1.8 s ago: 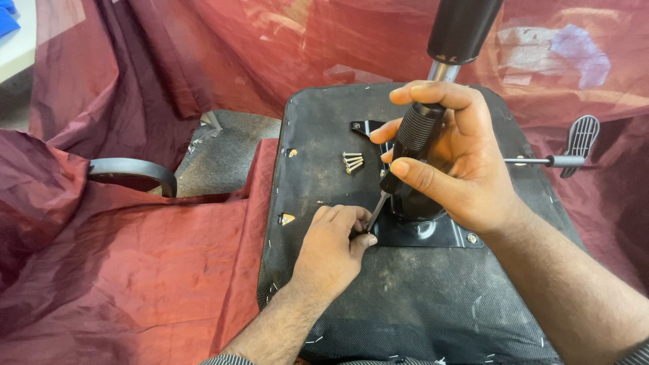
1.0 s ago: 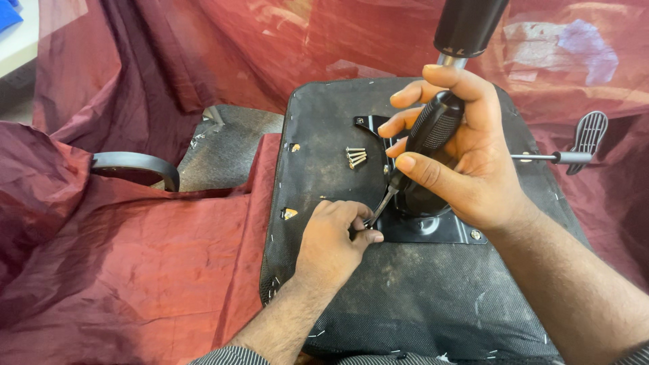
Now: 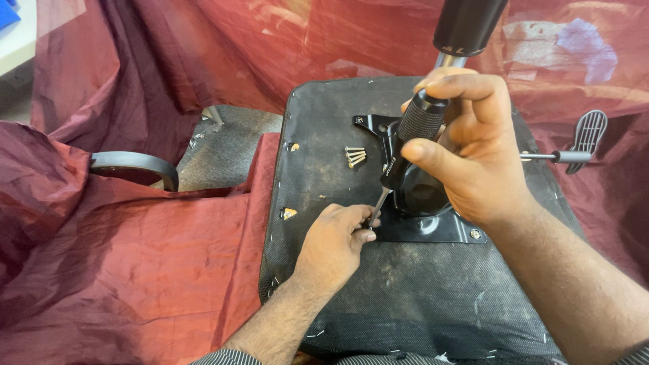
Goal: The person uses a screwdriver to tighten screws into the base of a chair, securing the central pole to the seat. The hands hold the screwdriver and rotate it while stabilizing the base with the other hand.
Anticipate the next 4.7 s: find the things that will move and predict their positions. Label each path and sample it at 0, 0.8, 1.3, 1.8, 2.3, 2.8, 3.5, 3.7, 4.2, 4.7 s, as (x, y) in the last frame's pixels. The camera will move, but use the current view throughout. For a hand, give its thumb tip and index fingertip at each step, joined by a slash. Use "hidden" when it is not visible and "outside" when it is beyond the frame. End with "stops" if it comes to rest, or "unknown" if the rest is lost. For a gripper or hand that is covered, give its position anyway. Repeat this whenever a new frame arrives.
left hand: (374, 232)/(375, 217) (375, 235)/(376, 218) (375, 236)/(375, 218) (370, 232)/(376, 218) (377, 235)/(369, 218) (375, 242)/(370, 212) (366, 230)/(373, 208) (372, 233)/(365, 208) (376, 241)/(372, 201) (382, 240)/(364, 210)
right hand: (412, 143)/(434, 96) (432, 138)/(440, 90) (429, 143)/(440, 97) (436, 140)/(441, 94) (407, 165)/(435, 96) (414, 144)/(427, 91) (416, 154)/(429, 99) (411, 159)/(434, 95) (406, 157)/(424, 86) (404, 165)/(430, 87)

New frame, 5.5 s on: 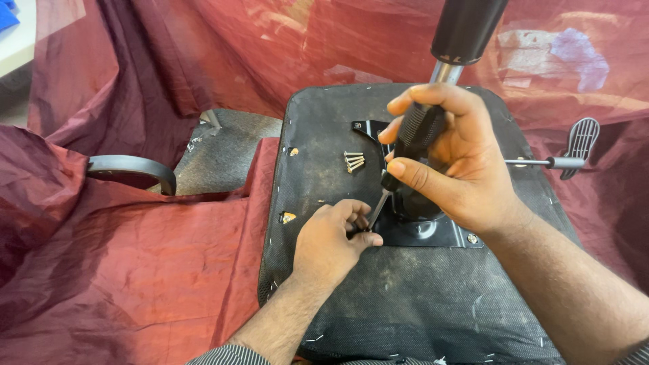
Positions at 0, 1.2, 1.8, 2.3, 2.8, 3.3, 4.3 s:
left hand: (382, 242)/(367, 214) (371, 235)/(373, 215) (369, 234)/(375, 218) (371, 236)/(375, 223) (371, 234)/(375, 221) (384, 240)/(366, 223) (382, 245)/(372, 205)
right hand: (395, 169)/(419, 100) (413, 151)/(432, 100) (412, 144)/(438, 90) (410, 153)/(443, 97) (409, 154)/(438, 91) (397, 162)/(434, 98) (399, 162)/(437, 82)

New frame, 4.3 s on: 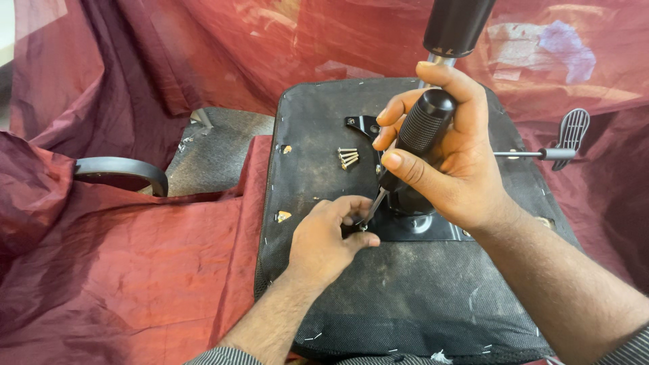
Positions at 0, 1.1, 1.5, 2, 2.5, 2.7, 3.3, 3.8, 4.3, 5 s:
left hand: (377, 242)/(366, 202) (362, 227)/(370, 213) (372, 237)/(367, 209) (373, 237)/(363, 209) (362, 228)/(371, 212) (372, 233)/(366, 212) (360, 229)/(370, 197) (371, 236)/(362, 206) (361, 227)/(369, 207) (371, 239)/(371, 208)
right hand: (392, 159)/(428, 77) (393, 154)/(438, 91) (391, 161)/(430, 93) (392, 161)/(425, 71) (391, 157)/(428, 77) (387, 161)/(426, 75) (392, 159)/(424, 76) (392, 159)/(441, 66) (389, 160)/(441, 56) (406, 151)/(422, 74)

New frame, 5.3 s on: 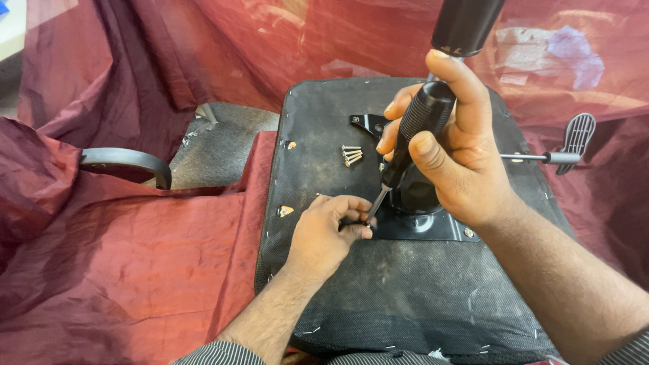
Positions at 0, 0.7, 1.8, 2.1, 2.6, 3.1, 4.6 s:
black-handled screwdriver: (407, 146) (410, 145) (402, 144) (399, 142) (395, 142) (391, 144) (395, 142)
right hand: (413, 144)/(436, 66) (406, 150)/(438, 73) (401, 158)/(430, 62) (397, 153)/(433, 78) (415, 144)/(430, 72) (404, 152)/(422, 79) (396, 151)/(420, 82)

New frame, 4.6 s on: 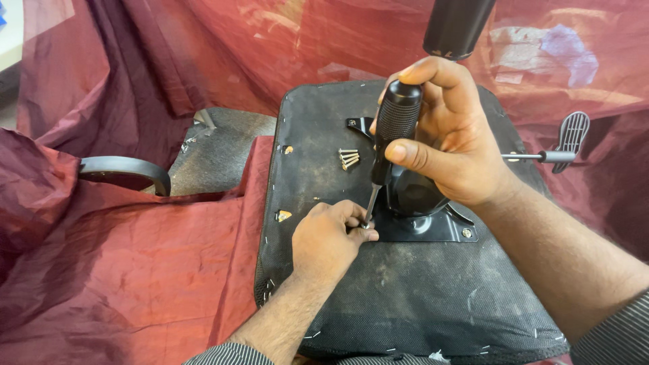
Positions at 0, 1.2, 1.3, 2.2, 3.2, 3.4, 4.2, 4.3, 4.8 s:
left hand: (378, 234)/(363, 224) (373, 227)/(368, 223) (373, 227)/(368, 223) (377, 228)/(366, 220) (377, 227)/(366, 221) (377, 228)/(366, 221) (377, 227)/(373, 216) stops
right hand: (390, 154)/(412, 85) (389, 148)/(407, 83) (388, 151)/(408, 85) (389, 160)/(420, 89) (395, 149)/(435, 87) (398, 144)/(435, 84) (397, 158)/(422, 83) stops

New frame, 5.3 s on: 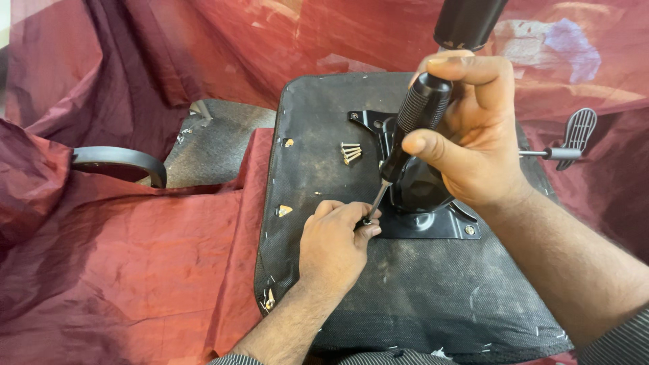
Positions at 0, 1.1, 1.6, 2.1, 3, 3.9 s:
left hand: (379, 228)/(373, 216) (376, 230)/(372, 221) (382, 235)/(366, 223) (385, 237)/(362, 224) (372, 238)/(374, 221) (376, 225)/(376, 217)
right hand: (406, 143)/(442, 81) (399, 149)/(422, 82) (406, 140)/(435, 78) (409, 133)/(443, 70) (407, 139)/(444, 86) (395, 146)/(416, 77)

